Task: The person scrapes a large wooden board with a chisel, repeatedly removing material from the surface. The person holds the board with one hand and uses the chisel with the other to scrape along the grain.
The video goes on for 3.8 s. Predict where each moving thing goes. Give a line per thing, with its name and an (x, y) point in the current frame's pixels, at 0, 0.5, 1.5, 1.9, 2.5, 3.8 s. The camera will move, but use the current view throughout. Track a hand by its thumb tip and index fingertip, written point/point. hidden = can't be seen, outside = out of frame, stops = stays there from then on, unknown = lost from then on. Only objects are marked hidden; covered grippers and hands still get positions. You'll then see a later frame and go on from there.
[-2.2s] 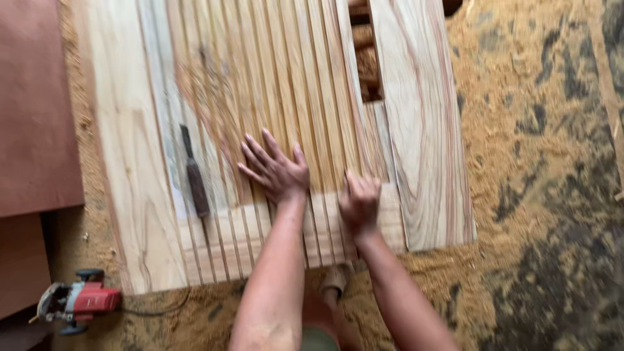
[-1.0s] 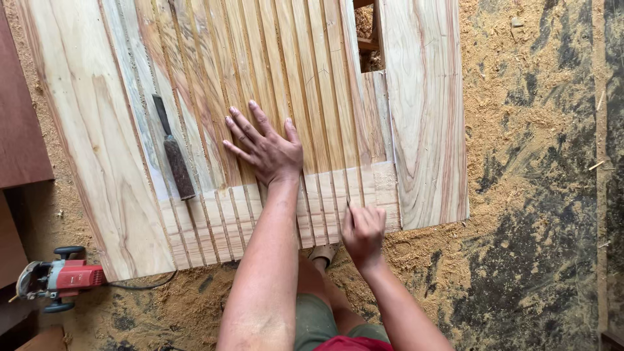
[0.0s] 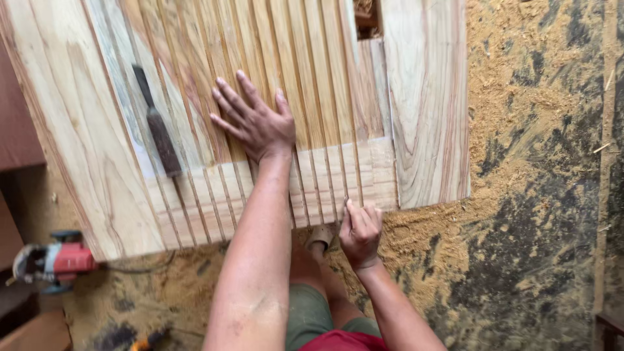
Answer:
small folded sandpaper strip: (346, 204) (345, 195) (337, 162) (337, 151) (329, 69) (323, 36)
left hand: (275, 87)/(233, 70) (275, 89)/(234, 70) (270, 88)/(227, 67) (271, 86)/(228, 65) (272, 85)/(229, 62) (272, 76)/(228, 51)
right hand: (348, 215)/(350, 209) (343, 190)/(343, 187) (334, 161)/(335, 162) (335, 149)/(334, 152) (330, 71)/(328, 80) (326, 38)/(326, 40)

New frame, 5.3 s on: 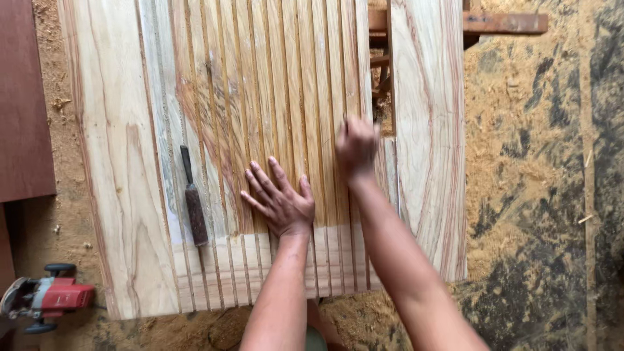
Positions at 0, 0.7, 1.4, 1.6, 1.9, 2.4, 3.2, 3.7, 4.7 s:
small folded sandpaper strip: (346, 121) (352, 204) (358, 271) (353, 230) (355, 244) (353, 219) (353, 239) (356, 240) (354, 250)
left hand: (299, 173)/(266, 154) (302, 184)/(268, 167) stops
right hand: (345, 119)/(343, 127) (351, 214)/(349, 217) (359, 269)/(358, 274) (351, 239)/(351, 243) (356, 245)/(354, 247) (353, 225)/(350, 230) (355, 242)/(353, 246) (353, 241)/(351, 246) (354, 250)/(352, 258)

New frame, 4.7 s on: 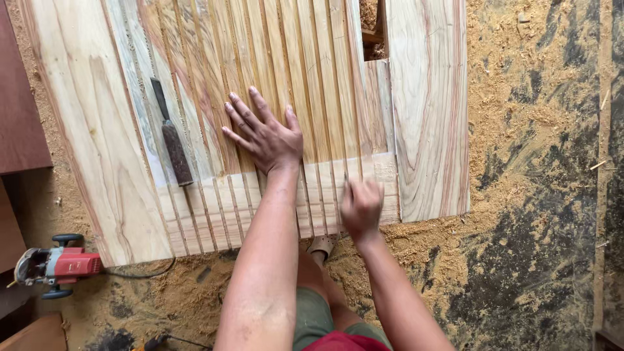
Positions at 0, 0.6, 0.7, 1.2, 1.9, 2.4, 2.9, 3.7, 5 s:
wood-handled chisel: (171, 133) (171, 133) (171, 133) (171, 133) (171, 133) (171, 133) (219, 129) (242, 74) hidden
small folded sandpaper strip: (346, 179) (342, 168) (348, 172) (351, 171) (354, 172) (357, 180) (361, 176) (362, 176) (358, 180)
left hand: (286, 106)/(247, 86) (286, 115)/(246, 96) (286, 112)/(246, 93) (293, 104)/(251, 82) (294, 109)/(253, 89) (268, 140)/(227, 122) (237, 159)/(239, 158) (245, 77)/(220, 72) (278, 143)/(251, 119)
right hand: (346, 180)/(344, 188) (345, 173)/(345, 174) (348, 181)/(348, 183) (352, 166)/(354, 164) (354, 174)/(356, 171) (356, 184)/(362, 179) (358, 178)/(364, 171) stops

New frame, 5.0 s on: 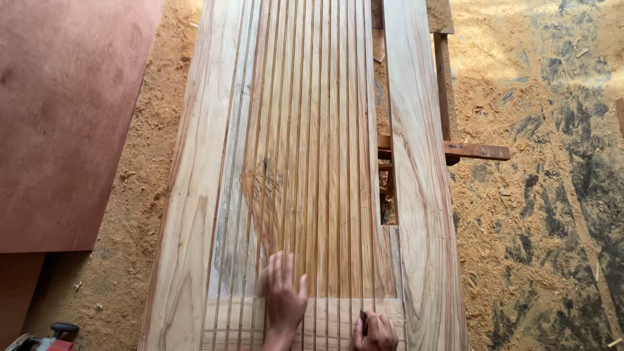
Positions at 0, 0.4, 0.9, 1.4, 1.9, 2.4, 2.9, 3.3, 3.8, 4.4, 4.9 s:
small folded sandpaper strip: (363, 319) (366, 318) outside (372, 338) (371, 332) (373, 340) (372, 332) (374, 341) outside (375, 345) outside
left hand: (303, 274)/(287, 253) (281, 290)/(256, 273) (283, 294)/(257, 275) (282, 290)/(256, 272) stops
right hand: (363, 320)/(369, 311) (367, 326)/(369, 316) outside (370, 343)/(369, 342) (368, 332)/(367, 335) (370, 324)/(369, 321) (369, 322)/(367, 321) (372, 335)/(371, 333) outside (372, 347)/(372, 347) (373, 350)/(373, 346)

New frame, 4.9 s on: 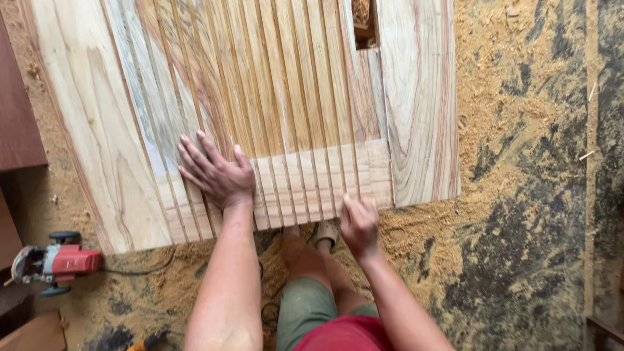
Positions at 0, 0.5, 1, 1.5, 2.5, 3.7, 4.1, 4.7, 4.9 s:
small folded sandpaper strip: (345, 200) (353, 247) (336, 215) (333, 208) (332, 201) (325, 174) (321, 151) (329, 201) (329, 201)
left hand: (232, 148)/(193, 131) (233, 147)/(193, 131) (233, 146)/(192, 130) (232, 146)/(192, 130) (230, 149)/(189, 134) (228, 148)/(187, 134) (228, 148)/(187, 134) (227, 149)/(190, 136) (229, 158)/(207, 143)
right hand: (340, 191)/(340, 187) (352, 243)/(352, 234) (336, 219)/(338, 208) (332, 212)/(338, 204) (331, 193)/(335, 186) (326, 172)/(325, 175) (323, 158)/(322, 161) (368, 109)/(400, 83) (365, 102)/(396, 76)

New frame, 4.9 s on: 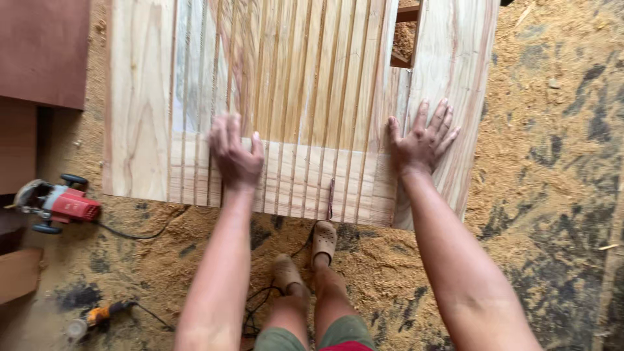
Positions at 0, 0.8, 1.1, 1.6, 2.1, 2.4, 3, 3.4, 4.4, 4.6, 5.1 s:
small folded sandpaper strip: (331, 198) (332, 178) (334, 152) (335, 152) (337, 157) (338, 169) hidden hidden hidden hidden (343, 158)
left hand: (251, 130)/(235, 111) (331, 179)/(330, 189) (334, 162)/(330, 173) (336, 156)/(333, 166) (336, 162)/(333, 177) (336, 168)/(334, 182) (336, 131)/(337, 142) (341, 110)/(342, 120) (336, 155)/(337, 170) (338, 174)/(337, 186) (338, 162)/(327, 169)
right hand: (391, 114)/(428, 99) (390, 108)/(430, 93) (392, 111)/(432, 94) (393, 111)/(431, 95) (394, 110)/(434, 92) (393, 109)/(434, 92) (392, 111)/(432, 92) (394, 106)/(434, 88) (397, 110)/(436, 92) (397, 108)/(437, 90) (397, 117)/(433, 95)

